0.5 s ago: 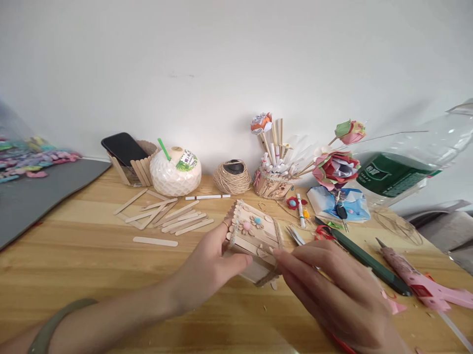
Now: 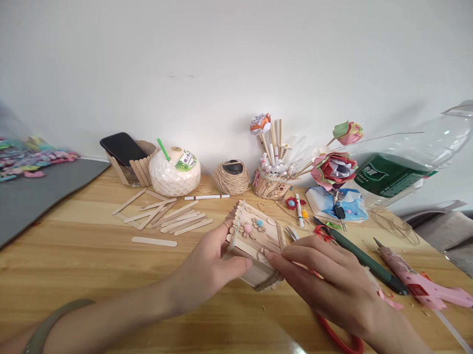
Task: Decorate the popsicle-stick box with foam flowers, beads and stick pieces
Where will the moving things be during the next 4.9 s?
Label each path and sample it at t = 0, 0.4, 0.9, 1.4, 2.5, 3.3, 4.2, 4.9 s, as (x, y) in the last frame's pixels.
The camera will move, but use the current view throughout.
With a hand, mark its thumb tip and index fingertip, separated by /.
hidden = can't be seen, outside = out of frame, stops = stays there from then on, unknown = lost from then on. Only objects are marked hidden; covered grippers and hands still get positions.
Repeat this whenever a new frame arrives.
left hand: (255, 259)/(265, 226) (258, 262)/(268, 229) (263, 262)/(269, 231) (266, 261)/(269, 233) (269, 265)/(269, 244) (250, 262)/(267, 239) (247, 259)/(256, 247) (247, 261)/(259, 248)
right hand: (288, 269)/(269, 262) (282, 261)/(272, 262) (277, 268)/(267, 266) (278, 274)/(267, 274) (281, 274)/(270, 274) (271, 256)/(263, 266) (270, 258)/(262, 257) (274, 259)/(262, 257)

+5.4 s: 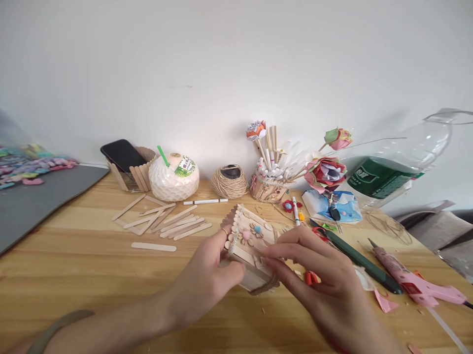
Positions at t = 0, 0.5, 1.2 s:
right hand: (271, 262)/(258, 260) (262, 255)/(252, 263) (274, 248)/(269, 257)

